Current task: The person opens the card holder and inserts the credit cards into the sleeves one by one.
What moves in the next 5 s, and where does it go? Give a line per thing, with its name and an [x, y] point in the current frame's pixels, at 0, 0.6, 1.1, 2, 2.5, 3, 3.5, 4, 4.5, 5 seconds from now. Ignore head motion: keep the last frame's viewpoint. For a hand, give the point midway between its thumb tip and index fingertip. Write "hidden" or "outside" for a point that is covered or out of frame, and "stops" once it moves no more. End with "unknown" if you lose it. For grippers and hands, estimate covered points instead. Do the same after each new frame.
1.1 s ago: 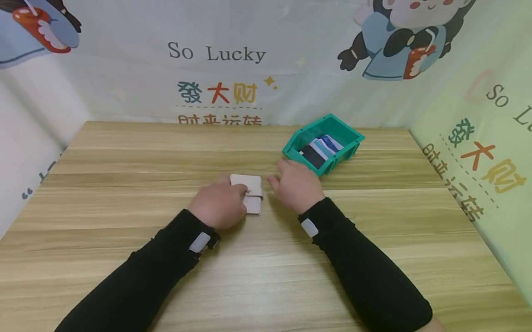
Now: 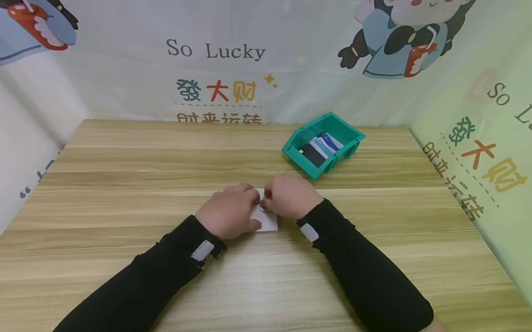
left hand: [253, 210] [255, 211] [254, 212] [254, 213] [254, 213] [255, 212] [255, 213] [256, 211] [268, 219] [271, 222]
right hand: [260, 200] [260, 209] [262, 210] [257, 207] [257, 208] [258, 207] [261, 206] [275, 204] [281, 205] [281, 205]

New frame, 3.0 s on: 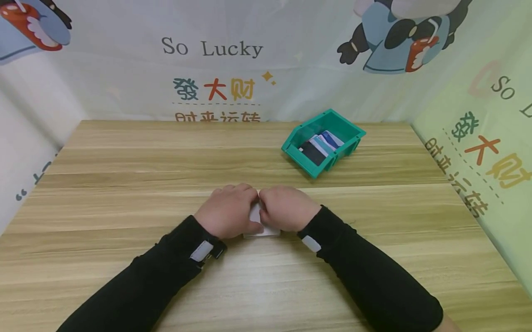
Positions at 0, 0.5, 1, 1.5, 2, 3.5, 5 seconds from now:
left hand: [254, 212] [254, 213] [255, 211] [267, 219] [271, 222] [252, 205] [232, 196]
right hand: [258, 207] [261, 206] [274, 204] [281, 204] [281, 204] [278, 207] [285, 203]

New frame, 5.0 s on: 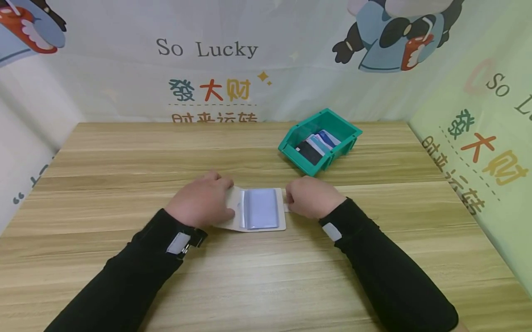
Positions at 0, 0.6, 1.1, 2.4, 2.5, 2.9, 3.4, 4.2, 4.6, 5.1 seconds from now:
black credit card: [308, 153] [308, 153] [308, 153] [308, 153] [308, 153] [304, 151] [303, 150] [303, 150] [305, 149] [308, 141]
left hand: [228, 196] [230, 204] [231, 207] [230, 209] stops
right hand: [282, 203] [283, 203] [283, 202] [295, 149] [296, 147] [300, 153] [300, 152] [301, 153] [302, 151] [301, 143]

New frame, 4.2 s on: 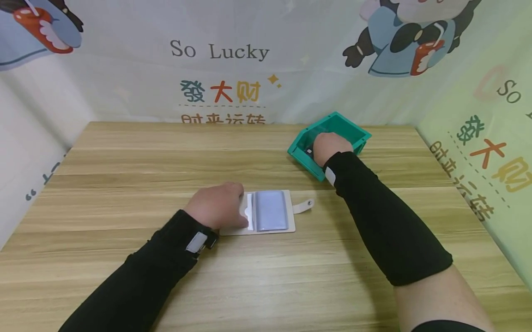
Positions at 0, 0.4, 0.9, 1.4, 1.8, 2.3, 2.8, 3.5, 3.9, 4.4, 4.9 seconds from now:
black credit card: [312, 152] [313, 151] [317, 144] [319, 141] [302, 156] [283, 175] [271, 182] [256, 188] [250, 198] [247, 202] [246, 205]
left hand: [237, 210] [237, 210] [237, 211] [240, 200] [244, 184] [252, 175] [256, 173] [247, 174] [243, 183] [241, 186] [241, 188]
right hand: [309, 155] [310, 153] [310, 145] [313, 138] [300, 151] [281, 169] [271, 176] [269, 184] [273, 197] stops

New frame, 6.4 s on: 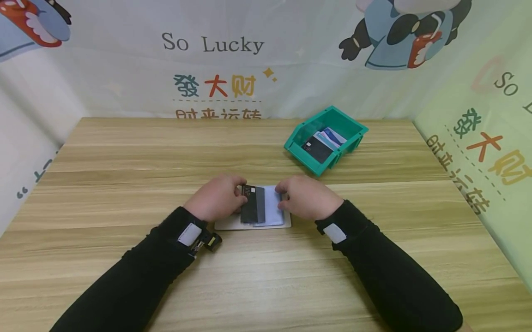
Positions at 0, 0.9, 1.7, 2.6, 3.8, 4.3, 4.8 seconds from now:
black credit card: [253, 205] [260, 206] [263, 208] [267, 208] [265, 205] [261, 205] [254, 205]
left hand: [243, 189] [245, 192] [247, 196] [250, 194] [256, 197] [260, 194] [254, 193]
right hand: [270, 196] [270, 193] [268, 189] [267, 189] [263, 186] stops

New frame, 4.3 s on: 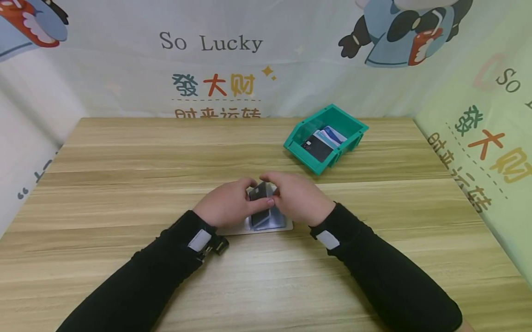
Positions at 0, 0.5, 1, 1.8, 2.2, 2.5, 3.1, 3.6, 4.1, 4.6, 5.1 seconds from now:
black credit card: [261, 205] [253, 205] [244, 203] [240, 206] [241, 208] [242, 209] stops
left hand: [259, 193] [254, 193] [242, 191] [239, 190] [239, 194] [241, 197] [239, 203] stops
right hand: [259, 186] [259, 185] [262, 201] [265, 206] [265, 206] [269, 189] [303, 138] [308, 152] [309, 152] [309, 150] [309, 147]

